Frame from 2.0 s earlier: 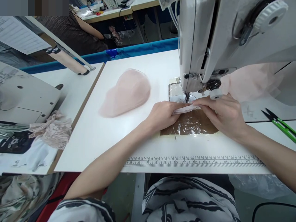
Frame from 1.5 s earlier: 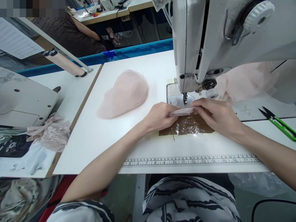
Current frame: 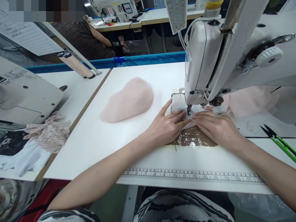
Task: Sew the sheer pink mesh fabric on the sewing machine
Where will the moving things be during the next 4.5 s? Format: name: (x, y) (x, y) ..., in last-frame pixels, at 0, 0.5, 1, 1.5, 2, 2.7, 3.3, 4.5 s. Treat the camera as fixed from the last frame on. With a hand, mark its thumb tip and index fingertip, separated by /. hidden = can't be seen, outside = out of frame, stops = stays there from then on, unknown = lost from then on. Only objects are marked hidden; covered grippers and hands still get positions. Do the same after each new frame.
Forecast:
sheer pink mesh fabric piece: (189, 119) (190, 122) (189, 119) (189, 118) (189, 118) (187, 124) (188, 125) (191, 123)
left hand: (184, 126)/(193, 119) (184, 132)/(191, 125) (182, 131)/(189, 123) (182, 127)/(189, 121) (182, 125)/(188, 118) (175, 118)/(187, 114) (181, 123)/(189, 120) (184, 125)/(192, 118)
right hand: (200, 122)/(193, 123) (197, 128)/(191, 122) (196, 128)/(192, 121) (196, 127)/(191, 119) (196, 125)/(193, 116) (194, 133)/(186, 128) (195, 127)/(193, 120) (196, 123)/(195, 110)

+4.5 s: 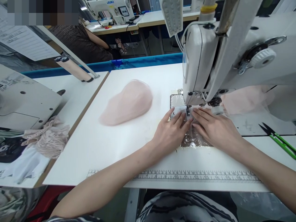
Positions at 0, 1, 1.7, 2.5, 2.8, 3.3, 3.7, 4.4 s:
sheer pink mesh fabric piece: (190, 123) (188, 124) (189, 122) (188, 123) (188, 122) (189, 119) (188, 116) (191, 142)
left hand: (184, 126)/(191, 119) (190, 134)/(188, 122) (191, 132)/(188, 119) (190, 133)/(188, 122) (189, 132)/(187, 120) (190, 125)/(187, 113) (187, 122)/(185, 111) (179, 120)/(183, 136)
right hand: (195, 123)/(194, 110) (198, 132)/(191, 132) (198, 129)/(193, 127) (195, 131)/(192, 126) (195, 132)/(192, 124) (195, 125)/(192, 117) (198, 122)/(193, 112) (210, 134)/(206, 137)

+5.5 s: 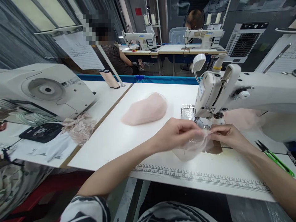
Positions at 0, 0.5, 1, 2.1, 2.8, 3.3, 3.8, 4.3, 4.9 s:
sheer pink mesh fabric piece: (193, 142) (203, 145) (204, 143) (200, 148) (193, 140) (192, 141) stops
left hand: (204, 135)/(206, 141) (203, 134)/(202, 125) (206, 159)/(207, 149) (202, 161)/(202, 161) (187, 152)/(190, 149) (185, 155)/(185, 152) (185, 155)/(185, 153) (185, 157)/(184, 154) (183, 159)/(182, 154)
right hand: (208, 136)/(206, 136) (211, 136)/(202, 131) (211, 139)/(202, 128) (213, 140)/(201, 127) (209, 146)/(199, 123) (207, 148)/(197, 123) (206, 142)/(198, 124) stops

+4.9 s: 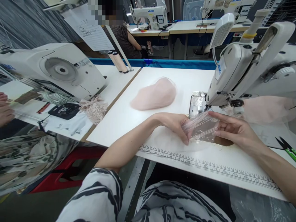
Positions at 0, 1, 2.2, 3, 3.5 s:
sheer pink mesh fabric piece: (199, 131) (201, 130) (197, 129) (193, 129) (193, 129)
green thread snips: (289, 150) (289, 150) (290, 151) (230, 144) (220, 141)
left hand: (188, 146)/(188, 142) (192, 148)/(196, 145) (209, 133)/(209, 136) (208, 128)/(208, 131) (206, 127)/(208, 131)
right hand: (215, 132)/(209, 112) (219, 132)/(211, 116) (287, 162)/(278, 146) (236, 144)/(231, 129) (213, 136)/(214, 124)

